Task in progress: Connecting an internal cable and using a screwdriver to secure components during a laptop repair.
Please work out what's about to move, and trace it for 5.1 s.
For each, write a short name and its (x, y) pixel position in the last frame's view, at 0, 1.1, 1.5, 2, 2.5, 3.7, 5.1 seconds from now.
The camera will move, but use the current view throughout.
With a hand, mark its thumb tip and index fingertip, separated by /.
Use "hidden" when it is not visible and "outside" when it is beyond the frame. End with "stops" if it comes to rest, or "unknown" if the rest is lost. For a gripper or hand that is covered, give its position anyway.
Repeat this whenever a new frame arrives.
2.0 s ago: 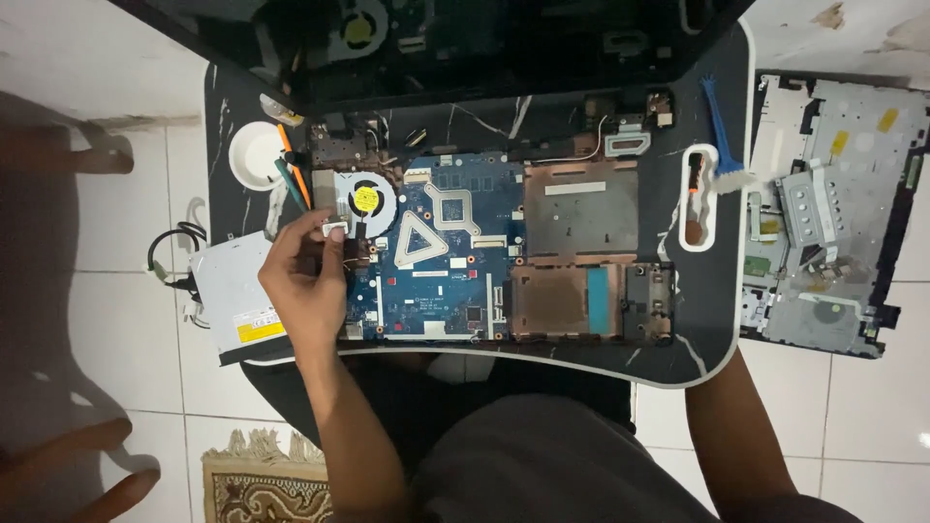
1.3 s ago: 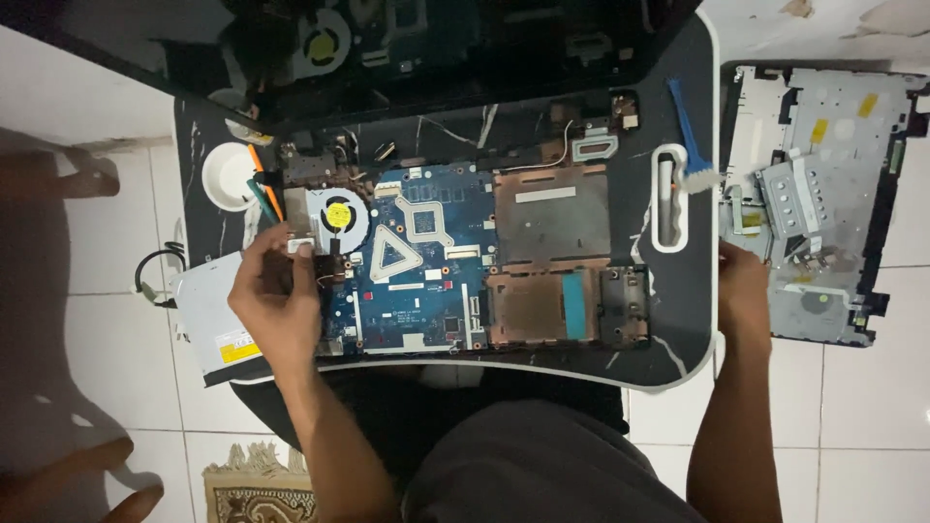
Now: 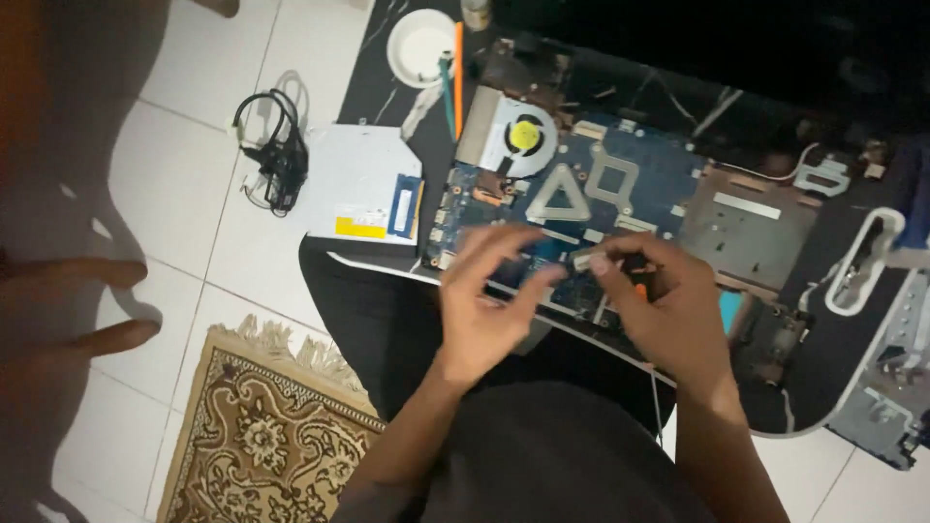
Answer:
small wireless card with white label: (587, 261) (504, 168) (494, 186) (485, 193) stops
orange and black screwdriver: (641, 295) (555, 172) (541, 178) hidden hidden hidden hidden
left hand: (552, 261)/(544, 235) (492, 229)/(461, 193) (529, 261)/(503, 220) (568, 288)/(528, 227) (581, 287)/(544, 231) (578, 276)/(546, 229) (479, 192)/(485, 181)
right hand: (597, 263)/(589, 257) (511, 162)/(507, 148) (508, 172)/(494, 163) (492, 185)/(480, 183) (494, 182)/(489, 183) (503, 182)/(494, 187) (513, 183)/(503, 177)

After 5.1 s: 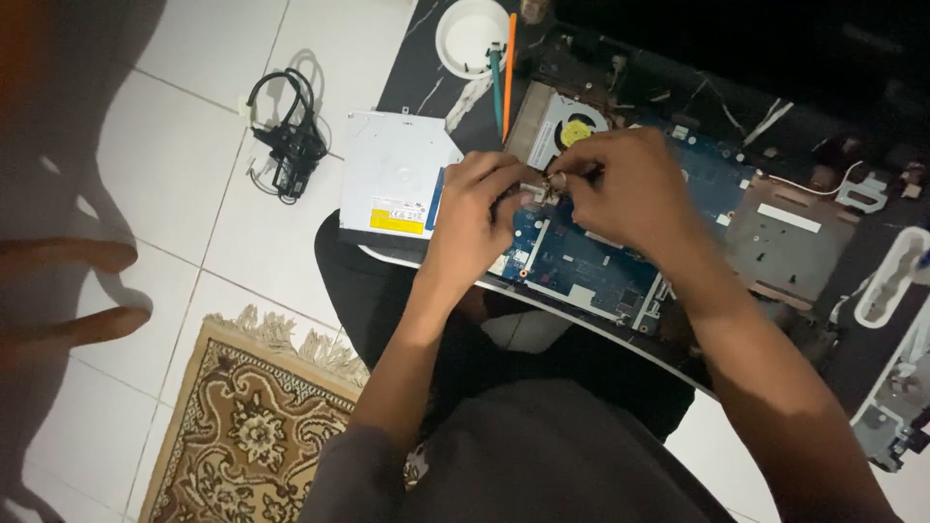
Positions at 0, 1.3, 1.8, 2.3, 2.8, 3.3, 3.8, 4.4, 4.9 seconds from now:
left hand: (529, 189)/(537, 177) (520, 187)/(531, 189) (518, 194)/(531, 187) (515, 189)/(528, 190) (515, 235)/(527, 190) (521, 284)/(528, 184) (532, 299)/(527, 188) (567, 291)/(528, 190) (575, 296)/(540, 199)
right hand: (563, 179)/(552, 172) (554, 200)/(549, 178) (551, 190)/(552, 180) (554, 191)/(555, 182) (548, 195)/(547, 178) (544, 191)/(544, 178) (545, 194)/(545, 183) (547, 198)/(548, 186) (561, 210)/(555, 195)

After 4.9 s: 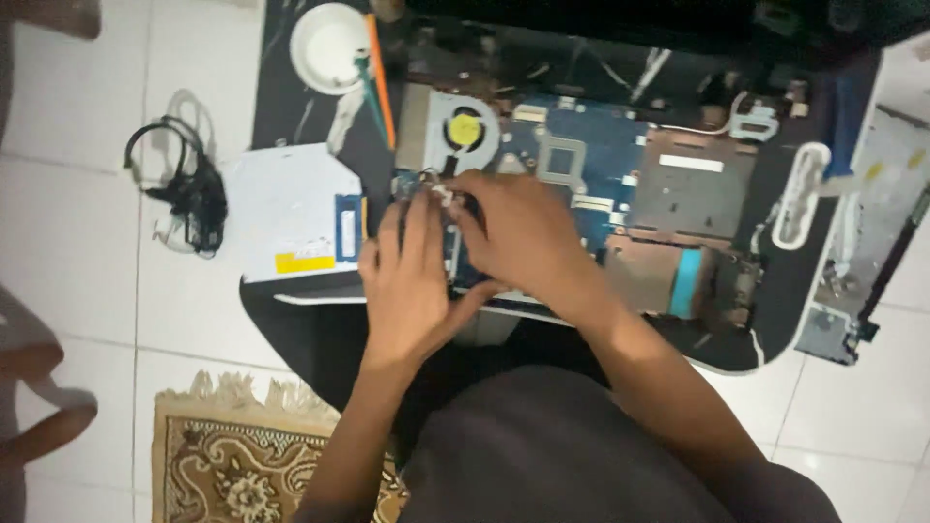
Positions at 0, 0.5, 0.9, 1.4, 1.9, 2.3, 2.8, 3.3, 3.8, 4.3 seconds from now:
left hand: (503, 291)/(440, 204) (516, 287)/(431, 201) (515, 275)/(431, 200) (511, 269)/(433, 202) (507, 266)/(435, 203) (504, 262)/(431, 200) (501, 264)/(431, 200) (492, 259)/(434, 200) stops
right hand: (462, 211)/(453, 196) (799, 192)/(806, 186) (684, 199)/(683, 186) (676, 199)/(676, 187) (674, 193)/(675, 181) (677, 194)/(674, 176) (672, 193)/(669, 179) (672, 199)/(669, 181) (690, 190)/(691, 179) (660, 189)/(658, 190)

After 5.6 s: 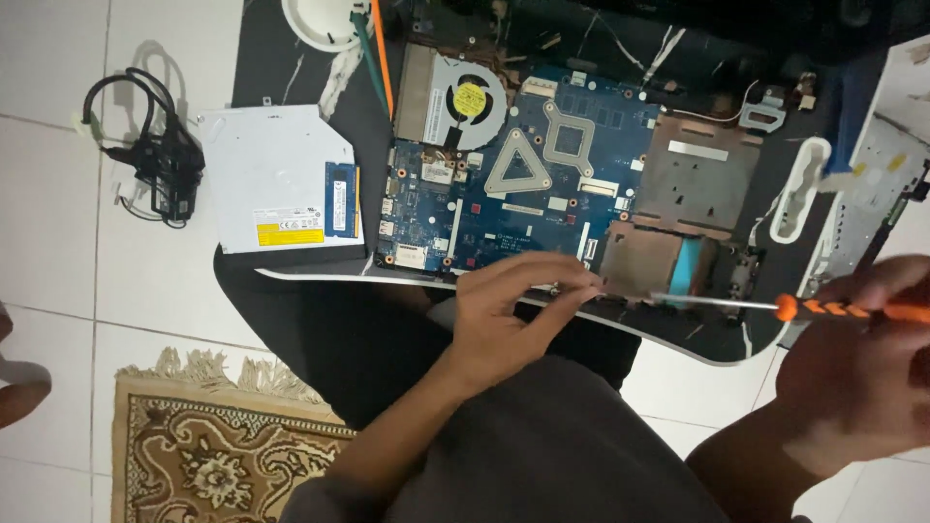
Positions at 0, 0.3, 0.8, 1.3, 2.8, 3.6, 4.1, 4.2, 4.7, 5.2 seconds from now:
orange and black screwdriver: (828, 308) (786, 346) (770, 333) (755, 329) (517, 165) (475, 149) (468, 141) (434, 129) (425, 123) (417, 118)
tiny black screw: (603, 292) (599, 299) (596, 303) (587, 301) (405, 160) hidden hidden hidden hidden hidden
left hand: (587, 297)/(590, 276) (586, 305)/(581, 284) (576, 315)/(571, 295) (566, 305)/(562, 289) (525, 239)/(443, 172) (518, 240)/(443, 171) (517, 245)/(443, 173) stops
right hand: (879, 297)/(875, 299) (881, 338)/(833, 359) (850, 348)/(865, 335) (816, 339)/(845, 325) (527, 161)/(579, 148) (488, 144)/(510, 138) (428, 149)/(466, 117) (410, 143)/(427, 90) (390, 148)/(393, 133) (370, 153)/(409, 123)

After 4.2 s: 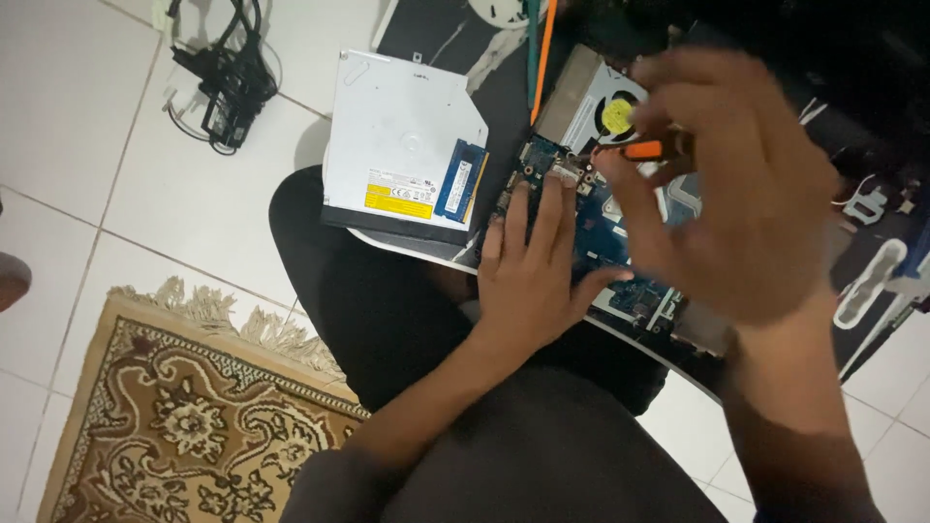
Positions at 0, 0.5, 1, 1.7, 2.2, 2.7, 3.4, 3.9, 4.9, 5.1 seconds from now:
orange and black screwdriver: (639, 150) (630, 141) (621, 133) (613, 141) (739, 183) (728, 211) (718, 235) (808, 185) (811, 185) (815, 185)
thin black antenna cable: (569, 158) (569, 158) (569, 158) (569, 158) (569, 158) (583, 164) (597, 167) (588, 167) (597, 165) (592, 161)
left hand: (630, 273)/(570, 185) (622, 269)/(567, 190) (627, 276)/(565, 190) (627, 273)/(568, 191) (585, 226)/(566, 178) (551, 159)/(583, 157) (599, 163)/(599, 170) (581, 169)/(594, 169) (598, 160)/(596, 158) (570, 140)/(586, 130)
right hand: (605, 156)/(650, 110) (589, 156)/(600, 142) (552, 153)/(610, 135) (583, 146)/(597, 134) (775, 120)/(834, 67) (775, 146)/(760, 125) (745, 163)/(743, 154) (766, 174)/(900, 167) (768, 171)/(913, 173) (770, 171)/(914, 174)

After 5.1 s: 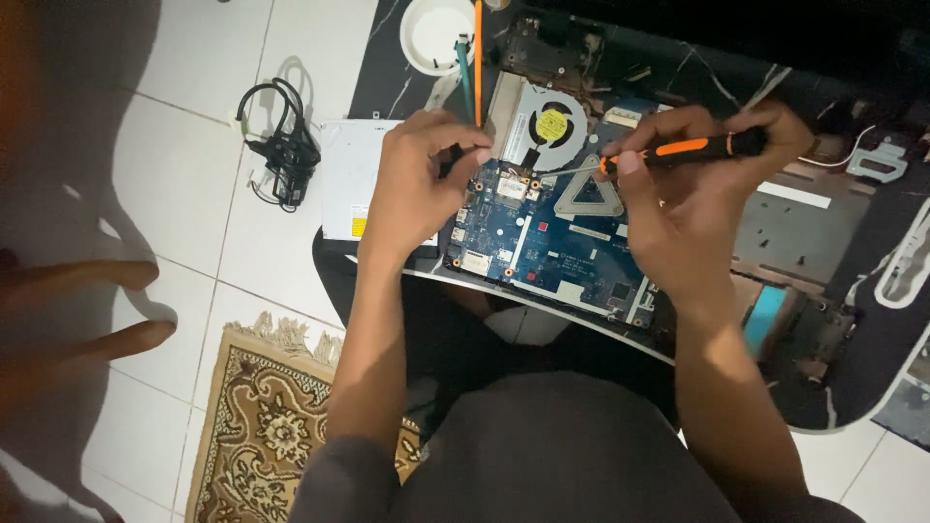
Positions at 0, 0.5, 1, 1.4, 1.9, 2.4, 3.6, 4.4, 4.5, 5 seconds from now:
orange and black screwdriver: (651, 154) (645, 154) (634, 160) (627, 161) (623, 162) (620, 162) (649, 160) (659, 164) stops
thin black antenna cable: (510, 167) (522, 171) stops
left hand: (486, 154)/(497, 142) (517, 169)/(521, 163) (523, 170)/(522, 161) stops
right hand: (625, 148)/(712, 128) (619, 151)/(708, 135) (612, 155)/(697, 142) (607, 158)/(685, 135) (605, 161)/(681, 140) (601, 159)/(674, 144) (625, 151)/(719, 138) (637, 156)/(763, 125) (637, 151)/(766, 122) (639, 156)/(742, 143)

